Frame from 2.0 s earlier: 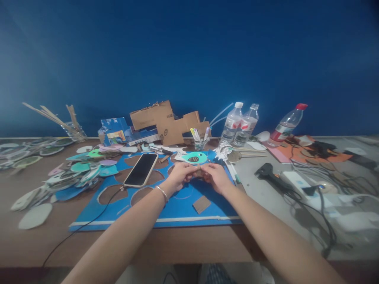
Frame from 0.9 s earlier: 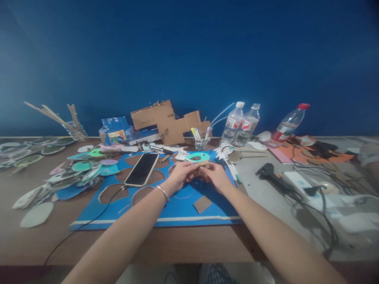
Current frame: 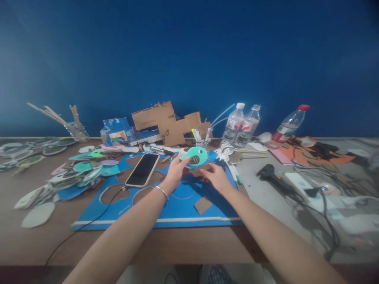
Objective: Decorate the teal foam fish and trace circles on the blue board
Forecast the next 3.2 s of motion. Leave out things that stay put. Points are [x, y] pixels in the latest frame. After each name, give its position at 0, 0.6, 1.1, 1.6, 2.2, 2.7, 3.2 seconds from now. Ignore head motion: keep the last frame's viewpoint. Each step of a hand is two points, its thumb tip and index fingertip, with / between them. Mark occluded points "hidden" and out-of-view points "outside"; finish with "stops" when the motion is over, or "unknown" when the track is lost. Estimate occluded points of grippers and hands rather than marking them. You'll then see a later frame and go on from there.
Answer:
left hand: [190, 157]/[191, 157] [191, 159]/[190, 158] [192, 159]/[191, 160] [191, 159]/[191, 159] [193, 161]/[192, 162] [196, 164]/[192, 167] [192, 161]/[190, 161]
right hand: [200, 169]/[200, 171] [201, 168]/[203, 172] [202, 168]/[204, 172] [202, 168]/[201, 168] [203, 166]/[204, 166] [205, 166]/[210, 170] [207, 163]/[206, 164]

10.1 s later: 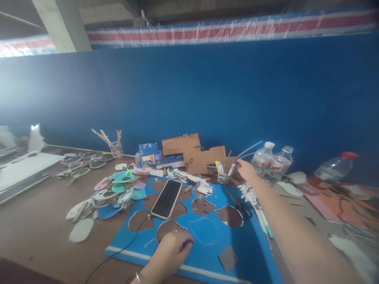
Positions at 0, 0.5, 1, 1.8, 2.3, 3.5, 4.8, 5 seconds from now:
white and blue marker: hidden [255, 157] [240, 208] [248, 208] [246, 208] [245, 204] stops
left hand: [187, 244]/[194, 246] [189, 242]/[196, 246] [189, 245]/[196, 244] [168, 209]/[157, 188] unknown
right hand: [239, 165]/[235, 161] [264, 157]/[264, 154] [240, 209]/[239, 201] [247, 207]/[247, 203] [246, 208]/[245, 204] [242, 206]/[240, 202] stops

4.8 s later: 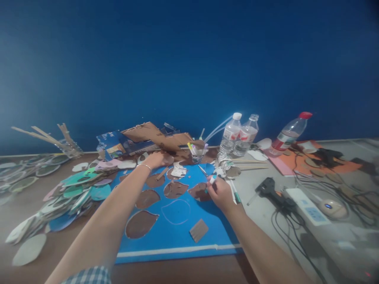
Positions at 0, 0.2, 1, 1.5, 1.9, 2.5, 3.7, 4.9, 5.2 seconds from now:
white and blue marker: [211, 182] [211, 182] [209, 182] [211, 182] [208, 181] [213, 178] hidden [208, 190] [224, 180]
white teardrop-shaped template: hidden hidden [176, 176] [188, 189] [191, 186] [191, 182] [220, 177] [211, 227] [213, 228]
small cardboard square: [199, 230] [199, 230] [199, 230] [199, 230] [199, 230] [199, 230] hidden [181, 187] [172, 188]
left hand: [169, 165]/[169, 156] [168, 163]/[167, 155] [163, 162]/[177, 164] [175, 179]/[183, 177] [187, 189]/[186, 184] [186, 187]/[185, 185] [192, 207]/[199, 201] [182, 190]/[186, 186] [214, 247]/[216, 220]
right hand: [209, 183]/[207, 182] [209, 183]/[207, 182] [208, 184]/[207, 185] [201, 186]/[202, 186] [201, 186]/[204, 192] [207, 181]/[207, 187] [224, 175]/[222, 174] [207, 199]/[208, 198] [215, 179]/[223, 191]

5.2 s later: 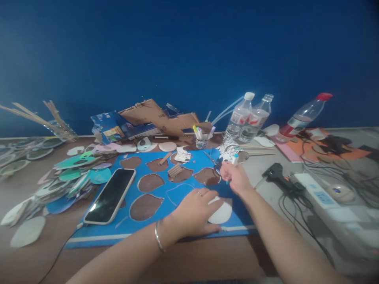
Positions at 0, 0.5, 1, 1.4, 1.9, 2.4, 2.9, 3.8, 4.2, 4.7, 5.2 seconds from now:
white and blue marker: [232, 163] [229, 173] [220, 182] [221, 186] [231, 179] [227, 172] [214, 168] [203, 175] stops
white teardrop-shaped template: [220, 211] [213, 202] [213, 202] [213, 202] [213, 202] [213, 200] stops
left hand: [222, 228]/[223, 203] [204, 188]/[206, 179] [204, 186]/[204, 191] [206, 193]/[201, 195] [203, 191]/[199, 181] [210, 220]/[214, 221] [203, 219]/[213, 210] [205, 215]/[215, 207] [205, 213]/[211, 202] stops
right hand: [222, 162]/[230, 174] [227, 161]/[224, 173] [203, 182]/[212, 189] [203, 186]/[211, 193] [218, 174]/[224, 184] [211, 171]/[216, 177] [205, 175]/[210, 175] [198, 176]/[202, 183] stops

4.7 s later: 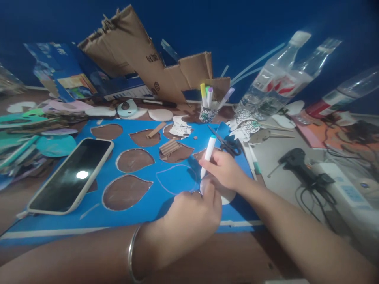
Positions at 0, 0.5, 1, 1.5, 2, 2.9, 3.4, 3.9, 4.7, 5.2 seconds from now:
white and blue marker: [208, 156] [211, 155] [215, 152] [213, 154] [215, 152] [214, 153] [216, 151] [219, 151] [228, 154] [242, 160]
right hand: [200, 159]/[205, 167] [203, 157]/[207, 166] [208, 155]/[211, 164] [204, 160]/[208, 167] [207, 157]/[208, 162] [204, 160]/[207, 166] [207, 158]/[209, 164] [211, 155]/[209, 159] [220, 157]/[221, 165] [231, 162]/[232, 171]

